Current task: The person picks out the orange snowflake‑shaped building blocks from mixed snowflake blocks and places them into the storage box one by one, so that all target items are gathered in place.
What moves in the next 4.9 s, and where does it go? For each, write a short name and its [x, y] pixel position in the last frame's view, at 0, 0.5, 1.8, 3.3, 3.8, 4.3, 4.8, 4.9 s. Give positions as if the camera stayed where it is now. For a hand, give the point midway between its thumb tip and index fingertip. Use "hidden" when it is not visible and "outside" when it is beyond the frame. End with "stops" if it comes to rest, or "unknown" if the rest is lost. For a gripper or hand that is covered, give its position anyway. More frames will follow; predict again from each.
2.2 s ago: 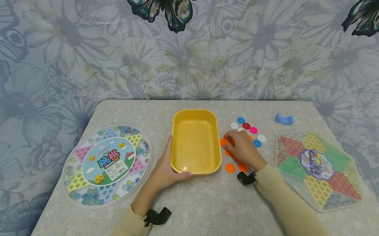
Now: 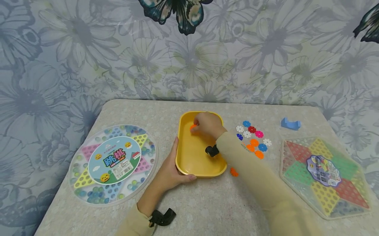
orange snowflake block: [240, 145] [240, 145] [240, 145] [240, 145] [241, 147] [241, 141] [215, 123] [207, 124]
right hand: [189, 129] [187, 131] [238, 147] [236, 146] [236, 149] [236, 143] [209, 126] [202, 126]

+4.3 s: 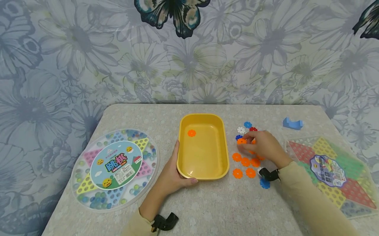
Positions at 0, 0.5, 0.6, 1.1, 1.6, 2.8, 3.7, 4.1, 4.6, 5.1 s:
orange snowflake block: [242, 142] [215, 124] [206, 125] [190, 138] [191, 141] stops
right hand: [237, 144] [209, 127] [202, 128] [187, 141] [188, 144] [222, 123] [252, 144] stops

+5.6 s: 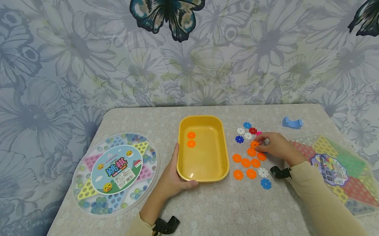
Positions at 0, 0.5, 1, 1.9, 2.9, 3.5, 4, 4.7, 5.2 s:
orange snowflake block: [255, 144] [255, 143] [257, 143] [249, 134] [196, 152] [201, 150] [191, 145] [189, 152] [189, 152]
right hand: [250, 146] [249, 143] [250, 144] [242, 136] [190, 154] [195, 152] [185, 148] [184, 152] [213, 130]

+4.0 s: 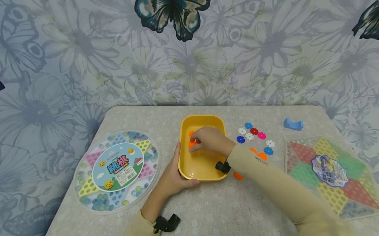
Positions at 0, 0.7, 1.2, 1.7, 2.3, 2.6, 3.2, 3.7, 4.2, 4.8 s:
orange snowflake block: [253, 151] [253, 151] [253, 151] [253, 151] [252, 151] [253, 151] [249, 146] [220, 142] [198, 155] [188, 160]
right hand: [186, 147] [185, 152] [215, 130] [243, 148] [246, 153] [245, 153] [242, 149] [214, 145] [192, 158] [182, 162]

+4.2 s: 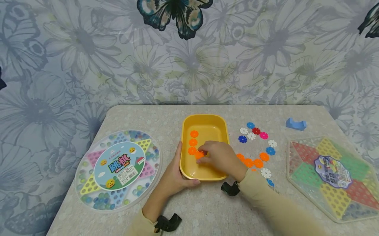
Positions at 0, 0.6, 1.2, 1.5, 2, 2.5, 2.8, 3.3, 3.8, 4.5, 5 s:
orange snowflake block: [200, 155] [190, 159] stops
orange snowflake block: [240, 157] [240, 157] [240, 157] [240, 157] [240, 157] [240, 157] [240, 157] [240, 158] [240, 159] [236, 144] [207, 156]
right hand: [193, 157] [183, 161] [192, 153] [211, 145] [236, 159] [235, 159] [235, 159] [234, 159] [233, 159] [229, 147] [201, 158]

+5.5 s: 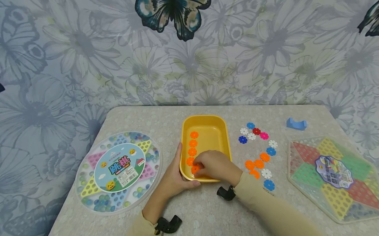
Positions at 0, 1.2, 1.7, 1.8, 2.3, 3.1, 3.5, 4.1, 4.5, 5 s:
orange snowflake block: [265, 157] [265, 157] [265, 157] [265, 157] [265, 156] [261, 156] [260, 150] [231, 130] [213, 132] [210, 134]
right hand: [190, 172] [216, 147] [256, 149] [259, 153] [259, 159] [256, 158] [254, 152] [226, 132] [208, 134] [205, 137]

